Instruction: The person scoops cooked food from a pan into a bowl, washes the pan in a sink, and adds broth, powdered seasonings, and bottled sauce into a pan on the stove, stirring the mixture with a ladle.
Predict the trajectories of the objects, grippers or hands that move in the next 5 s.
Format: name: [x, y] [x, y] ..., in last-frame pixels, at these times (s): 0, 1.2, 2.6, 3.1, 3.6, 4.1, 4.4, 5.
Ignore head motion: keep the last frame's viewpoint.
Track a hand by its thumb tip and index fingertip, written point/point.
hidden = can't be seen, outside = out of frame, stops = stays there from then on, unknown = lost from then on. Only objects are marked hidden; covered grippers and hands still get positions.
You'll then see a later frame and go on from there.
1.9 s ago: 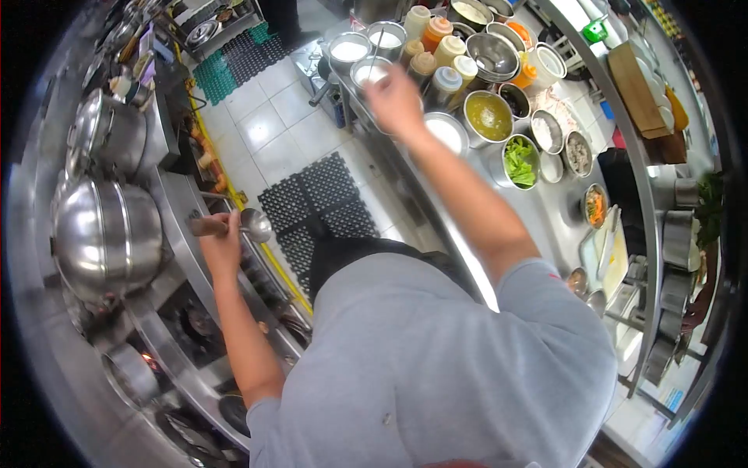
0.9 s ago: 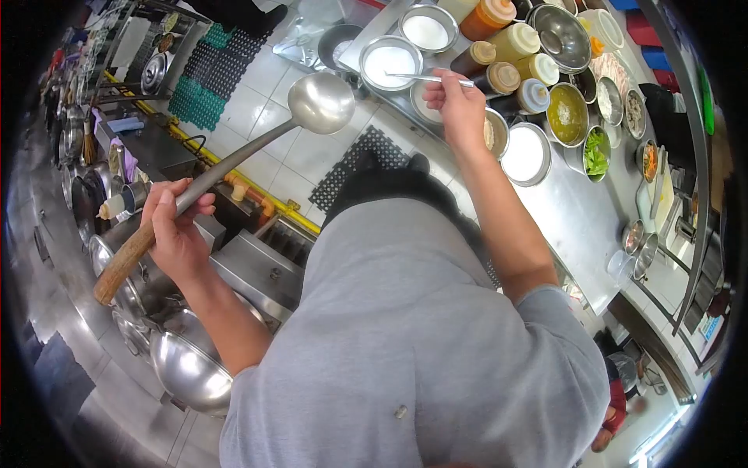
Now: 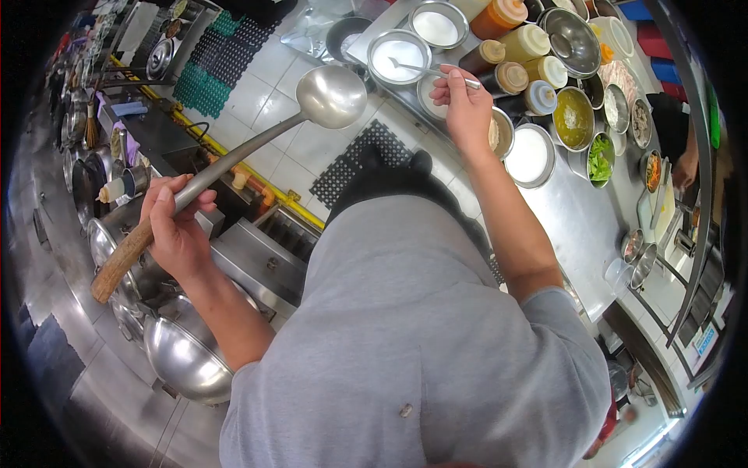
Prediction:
steel ladle with wooden handle: [224, 164] [238, 160] [303, 141] [305, 149] [244, 232] [356, 436] [405, 448] [438, 465]
small metal seasoning spoon: [430, 73] [487, 112] [528, 162] [533, 163] [468, 136] hidden hidden hidden
left hand: [161, 194]/[182, 177] [157, 198]/[182, 181] [187, 171]/[220, 153] [200, 176]/[235, 156] [185, 265]/[212, 245] [365, 443]/[352, 427] [437, 437]/[415, 455] [511, 382]/[510, 379]
right hand: [455, 71]/[442, 70] [511, 118]/[498, 114] [544, 169]/[530, 163] [559, 174]/[544, 165] [485, 134]/[480, 128] [364, 413]/[360, 398] [394, 445]/[401, 441] outside/[445, 465]

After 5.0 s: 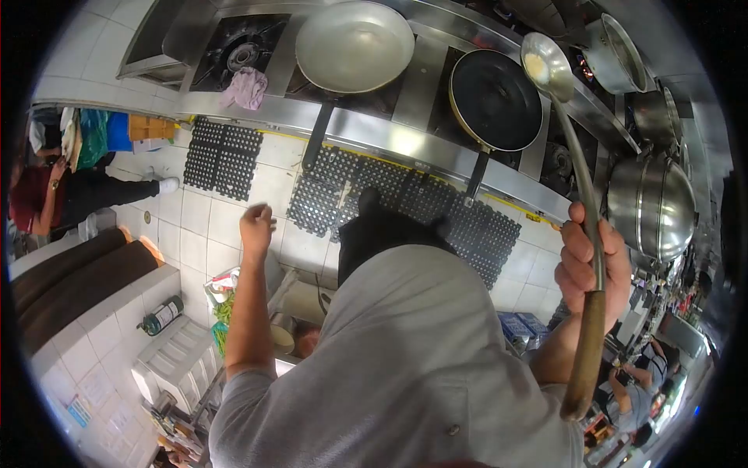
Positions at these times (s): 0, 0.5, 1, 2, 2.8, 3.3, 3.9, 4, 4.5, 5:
steel ladle with wooden handle: [582, 175] [494, 100] [399, 90] [376, 94] [411, 87] [376, 97] [404, 71] [400, 72] [566, 173] [596, 330]
left hand: [268, 210]/[269, 208] [286, 237]/[290, 240] [325, 123]/[331, 147] [297, 254]/[298, 260] [294, 233]/[295, 236] [296, 229]/[297, 234] [298, 227]/[300, 230] [302, 225]/[303, 230] [495, 260]/[511, 242] [602, 328]/[600, 324]
right hand: [608, 221]/[580, 208] [505, 118]/[474, 114] [407, 123]/[415, 121] [384, 114]/[383, 127] [415, 107]/[420, 112] [384, 99]/[379, 111] [412, 112]/[418, 101] [407, 118]/[416, 102] [569, 201]/[545, 194] [568, 396]/[563, 403]

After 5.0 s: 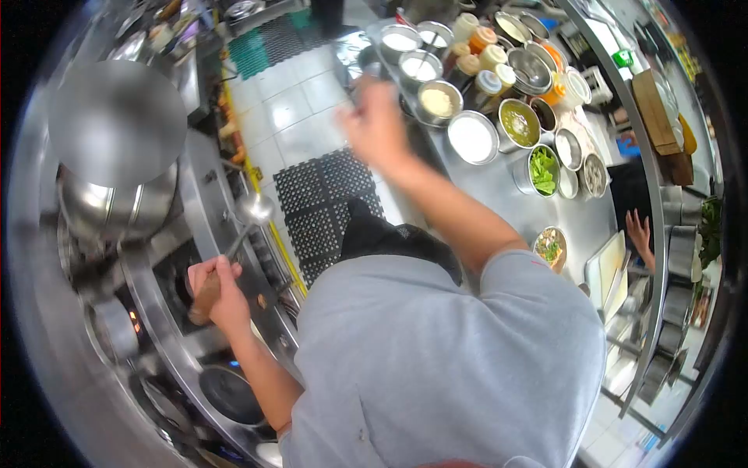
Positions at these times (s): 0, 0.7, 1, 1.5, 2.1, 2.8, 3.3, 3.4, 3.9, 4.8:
steel ladle with wooden handle: [233, 252] [310, 55] [321, 43] [323, 42] [317, 45] [329, 51] [328, 55] [331, 54] [320, 60] [176, 374]
small metal seasoning spoon: [427, 55] [442, 58] [449, 67] [444, 59] [442, 57] [469, 94] [473, 103] [474, 99] [461, 74] hidden
left hand: [221, 258]/[223, 264] [263, 55]/[267, 57] [278, 37]/[282, 38] [280, 35]/[286, 37] [275, 40]/[283, 40] [276, 40]/[287, 39] [275, 43]/[282, 41] [278, 43]/[286, 42] [262, 61]/[272, 60] [227, 388]/[186, 401]
right hand: [343, 113]/[364, 92] [452, 67]/[444, 71] [465, 79]/[453, 79] [455, 68]/[446, 72] [461, 71]/[449, 72] [483, 104]/[471, 108] [493, 114]/[481, 113] [494, 111]/[482, 109] [470, 91]/[469, 90] [184, 366]/[192, 369]

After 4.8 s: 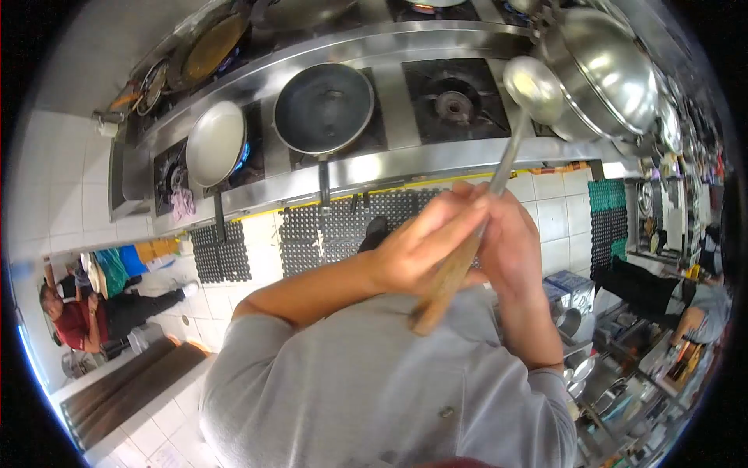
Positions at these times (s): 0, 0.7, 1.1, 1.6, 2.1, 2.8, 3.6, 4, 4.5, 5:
steel ladle with wooden handle: [498, 184] [353, 131] [349, 133] [347, 138] [343, 138] [336, 150] [341, 148] [338, 147] [348, 140] [494, 256]
left hand: [476, 283]/[484, 210] [259, 198]/[264, 199] [257, 200]/[263, 203] [255, 199]/[261, 201] [253, 201]/[259, 204] [256, 201]/[262, 205] [257, 202]/[263, 204] [256, 199]/[263, 202] [293, 209]/[294, 198] [502, 447]/[513, 444]
right hand: [494, 193]/[473, 184] [363, 157]/[371, 156] [358, 161]/[367, 165] [353, 166]/[365, 161] [350, 169]/[359, 173] [346, 177]/[354, 188] [352, 176]/[360, 182] [347, 174]/[354, 179] [365, 187]/[372, 168] [478, 291]/[479, 275]

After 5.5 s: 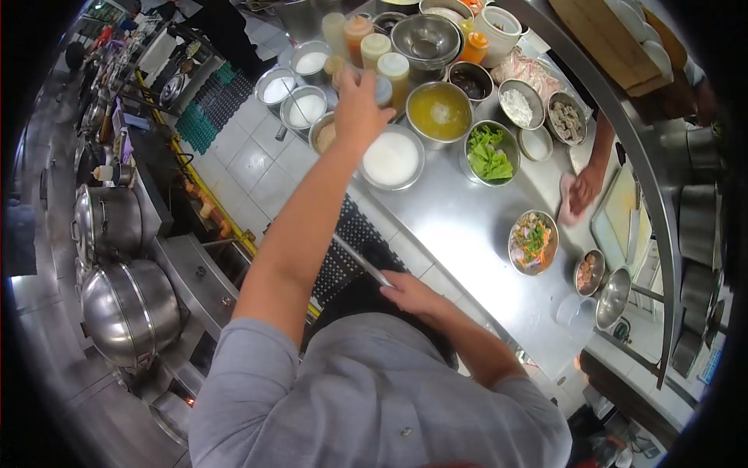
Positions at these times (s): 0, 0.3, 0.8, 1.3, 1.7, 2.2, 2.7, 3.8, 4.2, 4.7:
steel ladle with wooden handle: [362, 262] [354, 259] [288, 287] [278, 454] outside [289, 467] [277, 453] [273, 464] [274, 447] outside
dark sauce squeeze bottle with pale blue cap: [380, 91] [376, 95] [94, 311] [283, 461] [315, 465] [320, 466] outside [361, 451] stops
left hand: [391, 108]/[373, 75] [379, 110]/[356, 78] [134, 406]/[90, 381] [285, 466]/outside outside outside outside [348, 458]/[355, 464] stops
right hand: [381, 290]/[378, 283] [374, 283]/[374, 285] [314, 298]/[310, 294] [287, 451]/[291, 447] [303, 467]/[306, 465] [292, 465]/[297, 462] [283, 449]/[280, 444] [280, 460]/[280, 455] [279, 442]/[270, 438] [288, 467]/[290, 466]

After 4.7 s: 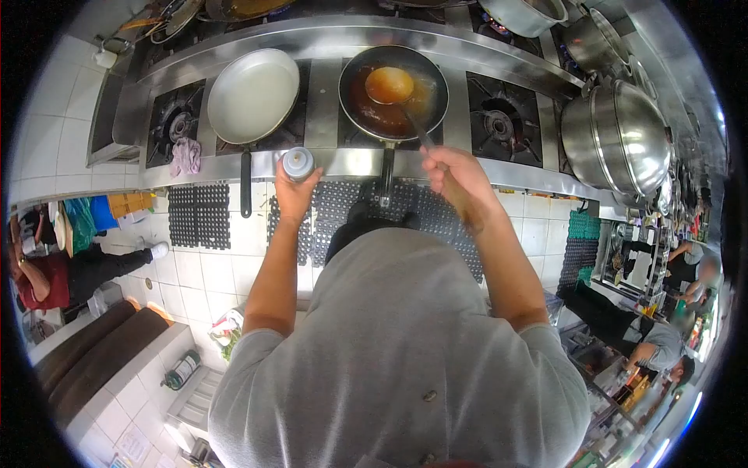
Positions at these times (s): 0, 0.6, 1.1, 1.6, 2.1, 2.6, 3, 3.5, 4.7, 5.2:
steel ladle with wooden handle: [428, 144] [461, 148] [453, 157] [459, 138] [440, 149] [461, 133] [438, 139] [440, 146] [456, 138] [438, 149]
dark sauce squeeze bottle with pale blue cap: [297, 167] [341, 127] [351, 103] [343, 121] [303, 159] [304, 161] [303, 161] [306, 157] [345, 110] [306, 156]
left hand: [320, 170]/[300, 155] [347, 146]/[330, 120] [363, 115]/[359, 94] [369, 136]/[346, 113] [330, 163]/[309, 149] [328, 165]/[308, 150] [328, 167]/[308, 151] [330, 165]/[311, 147] [367, 126]/[345, 105] [331, 161]/[311, 147]
right hand: [432, 151]/[431, 160] [472, 196]/[476, 171] [463, 188]/[461, 197] [467, 176]/[472, 159] [448, 173]/[444, 177] [465, 170]/[464, 152] [441, 174]/[443, 158] [447, 175]/[444, 178] [464, 181]/[468, 163] [447, 169]/[446, 179]

